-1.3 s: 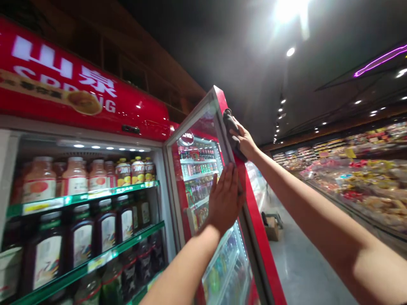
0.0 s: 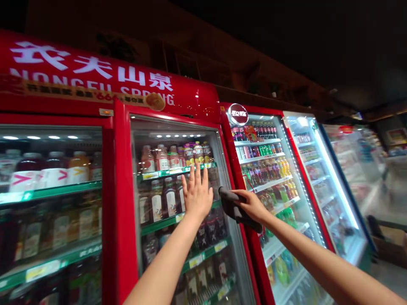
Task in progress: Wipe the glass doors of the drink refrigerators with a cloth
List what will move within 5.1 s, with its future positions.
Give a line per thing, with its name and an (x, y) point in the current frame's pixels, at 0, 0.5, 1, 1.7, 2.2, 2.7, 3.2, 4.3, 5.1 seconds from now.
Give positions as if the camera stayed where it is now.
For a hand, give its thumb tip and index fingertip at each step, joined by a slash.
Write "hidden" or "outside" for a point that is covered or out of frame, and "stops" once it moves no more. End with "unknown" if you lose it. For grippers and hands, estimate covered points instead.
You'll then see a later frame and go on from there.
dark cleaning cloth: (237, 208) (220, 200) (221, 175) (238, 159) (243, 152) (244, 152) (245, 149) (260, 146) (271, 143)
red-framed glass refrigerator door: (188, 229) (178, 188) stops
left hand: (209, 188)/(206, 169) (205, 191)/(205, 178) (206, 179)/(205, 168) (236, 168)/(237, 158) (238, 166)/(239, 157) (239, 165)/(240, 157) (239, 166)/(240, 157) (259, 154)/(260, 146) (262, 156)/(264, 148)
right hand: (236, 202)/(227, 193) (207, 207)/(199, 208) (220, 179)/(214, 174) (231, 162)/(228, 156) (238, 154)/(235, 148) (240, 151)/(236, 146) (239, 148)/(237, 142) (258, 146)/(254, 142) (267, 141)/(266, 137)

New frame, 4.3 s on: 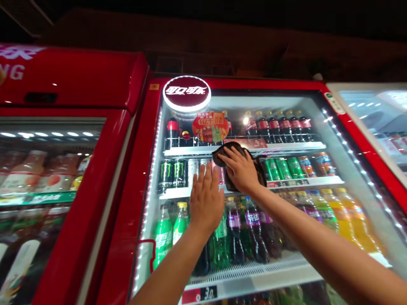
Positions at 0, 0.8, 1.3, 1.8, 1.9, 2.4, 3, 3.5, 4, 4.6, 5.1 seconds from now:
dark cleaning cloth: (237, 163) (281, 156) (300, 152) (335, 153) (333, 159) (369, 157) (389, 169) (364, 176) (345, 171) (326, 183) (289, 180)
left hand: (220, 189)/(217, 166) (233, 193)/(234, 171) (275, 195)/(273, 174) (292, 192)/(291, 173) (295, 191)/(295, 172) (338, 188)/(343, 167) (338, 187)/(349, 166) (338, 189)/(345, 167) (330, 195)/(333, 171) (273, 206)/(274, 181) (247, 213)/(247, 188)
right hand: (229, 164)/(220, 154) (267, 151)/(265, 141) (282, 148)/(281, 138) (316, 147)/(312, 138) (317, 155)/(312, 145) (352, 150)/(347, 139) (369, 163)/(366, 151) (351, 177)/(341, 162) (332, 173)/(321, 160) (312, 190)/(299, 176) (278, 188)/(268, 172)

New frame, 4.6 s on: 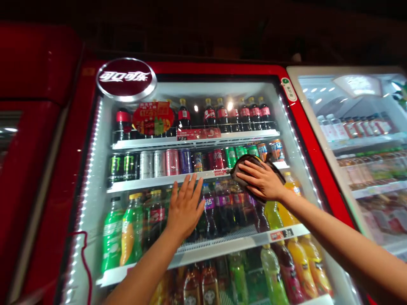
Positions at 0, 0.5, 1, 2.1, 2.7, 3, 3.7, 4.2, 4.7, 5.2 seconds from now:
dark cleaning cloth: (256, 175) (223, 174) (208, 168) (151, 174) (109, 181) (95, 173) (71, 223) (90, 223) (125, 225) (162, 211)
left hand: (204, 200)/(202, 178) (183, 207)/(179, 185) (161, 217)/(156, 195) (98, 252)/(98, 225) (74, 271)/(73, 243) (75, 270)/(68, 243) (63, 291)/(26, 273) (59, 279)/(21, 262) (92, 260)/(66, 240) (127, 247)/(109, 228)
right hand: (245, 182)/(236, 170) (213, 182)/(205, 168) (195, 170)/(195, 155) (133, 177)/(138, 159) (86, 187)/(90, 168) (69, 186)/(67, 171) (44, 243)/(35, 230) (72, 243)/(62, 227) (108, 244)/(96, 225) (149, 227)/(140, 208)

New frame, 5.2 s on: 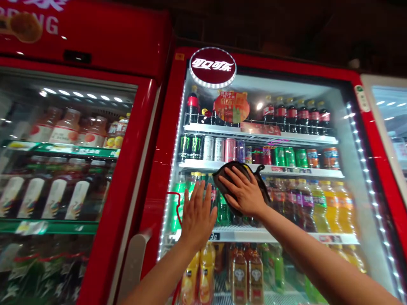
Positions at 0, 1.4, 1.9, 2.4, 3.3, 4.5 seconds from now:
dark cleaning cloth: (240, 184) (328, 181) (361, 180) (383, 181) (399, 199) (346, 193)
left hand: (214, 205)/(212, 185) (268, 206)/(278, 187) (291, 202)/(303, 185) (320, 205)/(334, 188) (323, 209)/(335, 191) (318, 216)/(329, 195)
right hand: (227, 194)/(221, 177) (311, 177)/(318, 160) (341, 175)/(349, 160) (365, 179)/(367, 164) (377, 194)/(381, 181) (331, 195)/(332, 179)

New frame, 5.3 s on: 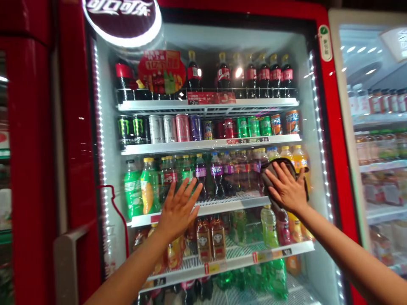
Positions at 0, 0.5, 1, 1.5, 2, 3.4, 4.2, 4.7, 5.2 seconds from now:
dark cleaning cloth: (284, 180) (243, 195) (216, 193) (192, 182) (184, 179) (106, 189) (129, 223) (173, 227) (214, 231)
left hand: (199, 205)/(203, 186) (184, 212)/(184, 192) (170, 220)/(170, 199) (127, 231)/(130, 212) (101, 241)/(101, 219) (89, 271)/(59, 253) (90, 274)/(64, 254) (100, 275)/(79, 253) (139, 251)/(128, 230)
right hand: (266, 184)/(262, 169) (232, 201)/(223, 187) (203, 203)/(194, 187) (178, 186)/(176, 167) (169, 179)/(172, 161) (84, 212)/(70, 200) (111, 243)/(95, 226) (157, 230)/(149, 213) (200, 230)/(196, 214)

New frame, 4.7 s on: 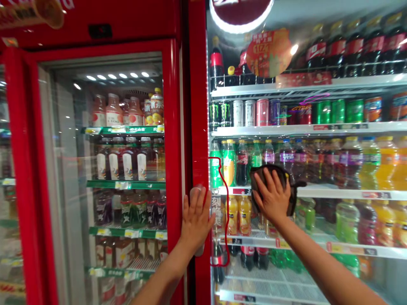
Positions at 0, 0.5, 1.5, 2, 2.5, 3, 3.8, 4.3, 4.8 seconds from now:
dark cleaning cloth: (273, 189) (309, 200) (364, 196) (389, 188) outside outside outside outside outside
left hand: (215, 212)/(211, 192) (240, 203)/(241, 184) (282, 199)/(290, 181) (304, 202)/(316, 184) (329, 204)/(344, 185) (369, 201)/(389, 184) (385, 220)/outside (384, 226)/(403, 207) (369, 225)/(383, 205)
right hand: (251, 190)/(251, 175) (287, 198)/(290, 183) (338, 193)/(346, 176) (364, 185)/(375, 169) (401, 178)/outside outside outside outside/(405, 204) (394, 220)/(390, 204)

